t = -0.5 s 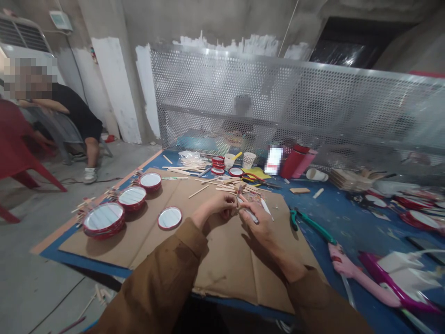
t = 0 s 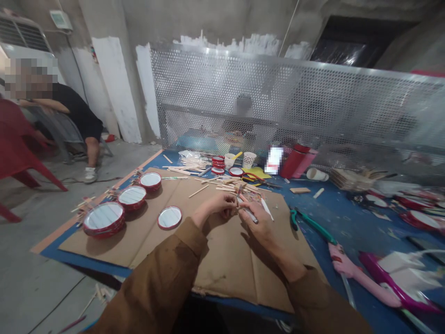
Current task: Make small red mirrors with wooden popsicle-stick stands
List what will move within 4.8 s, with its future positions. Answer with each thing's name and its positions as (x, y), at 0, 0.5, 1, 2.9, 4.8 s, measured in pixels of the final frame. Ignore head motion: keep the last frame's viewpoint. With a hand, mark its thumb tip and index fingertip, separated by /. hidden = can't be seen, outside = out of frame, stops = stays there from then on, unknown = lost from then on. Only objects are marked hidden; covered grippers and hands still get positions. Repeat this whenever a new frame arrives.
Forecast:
left hand: (241, 207)/(236, 209) (241, 207)/(236, 209) (241, 207)/(236, 209) (230, 194)/(235, 201) unknown
right hand: (241, 211)/(236, 205) (241, 211)/(236, 206) (241, 211)/(236, 205) (165, 268)/(153, 262) (150, 185)/(143, 156)

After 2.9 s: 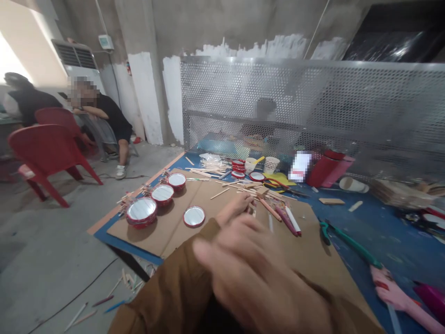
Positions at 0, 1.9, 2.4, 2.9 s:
small round red mirror: hidden (178, 175) (204, 182) (223, 179)
right hand: (199, 261)/(188, 255) (177, 185)/(173, 158) (201, 193)/(201, 173) (220, 185)/(221, 172)

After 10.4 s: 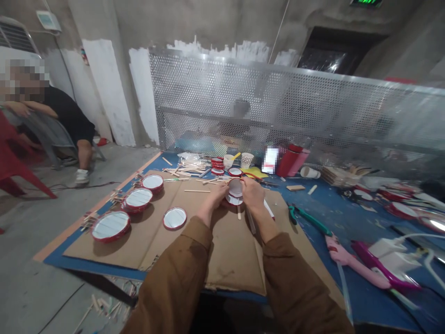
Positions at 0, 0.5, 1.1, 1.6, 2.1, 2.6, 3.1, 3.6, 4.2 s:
small round red mirror: (234, 199) hidden hidden hidden hidden hidden hidden (217, 185) (217, 185)
small round red mirror: hidden (253, 177) (213, 190) (222, 189) (221, 188) (221, 189) (227, 189) (238, 188) (236, 189)

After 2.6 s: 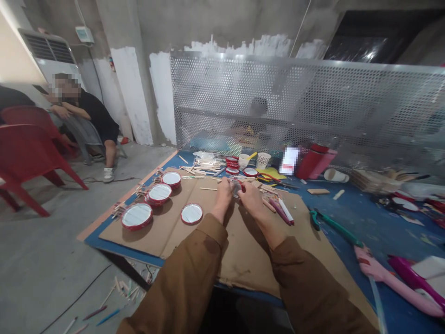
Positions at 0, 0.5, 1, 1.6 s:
small round red mirror: (236, 188) (242, 189) (254, 188) (251, 189)
right hand: (240, 191)/(238, 188) (249, 187)/(245, 186) (261, 180)/(257, 179) (256, 182)/(253, 182)

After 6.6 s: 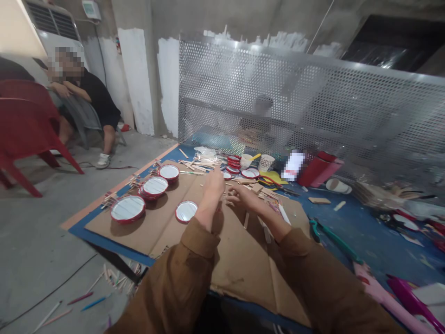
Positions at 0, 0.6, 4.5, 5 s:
wooden popsicle-stick stand piece: (246, 220) (246, 220) (247, 212) (261, 204)
pink hot glue gun: (375, 289) (375, 289) (375, 289) (365, 284)
right hand: (227, 200)/(228, 196) (267, 201)/(267, 206) unknown

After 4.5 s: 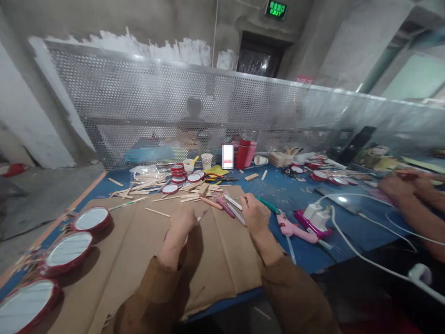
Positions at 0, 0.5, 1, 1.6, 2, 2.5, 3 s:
wooden popsicle-stick stand piece: (202, 216) (210, 203) (212, 205) (215, 208) stops
pink hot glue gun: (292, 229) (286, 227) (302, 222) (233, 217) stops
left hand: (196, 225)/(195, 224) (206, 218)/(206, 222) unknown

